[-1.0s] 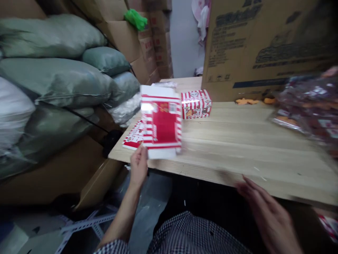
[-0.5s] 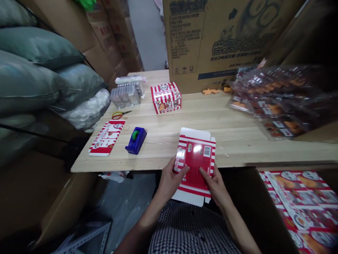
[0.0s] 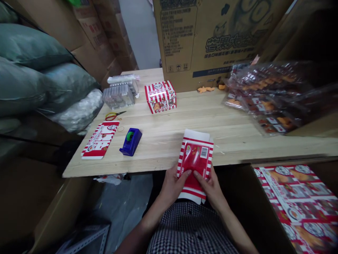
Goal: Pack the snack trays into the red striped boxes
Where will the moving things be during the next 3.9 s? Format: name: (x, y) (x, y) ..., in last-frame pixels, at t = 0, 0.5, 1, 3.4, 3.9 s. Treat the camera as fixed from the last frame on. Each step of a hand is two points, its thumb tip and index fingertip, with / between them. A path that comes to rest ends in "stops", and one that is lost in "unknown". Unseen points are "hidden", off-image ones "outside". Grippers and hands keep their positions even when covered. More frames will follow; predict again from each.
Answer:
red striped cardboard box: (195, 166) (192, 175) (191, 183) (189, 194) (190, 194)
left hand: (191, 171)/(192, 167) (179, 162)/(178, 151) (177, 164)/(178, 157) (179, 165)/(181, 162) (182, 168)/(185, 168)
right hand: (198, 172)/(201, 159) (196, 168)/(198, 161) (194, 177)/(193, 172) (200, 167)/(198, 163) (203, 169)/(201, 171)

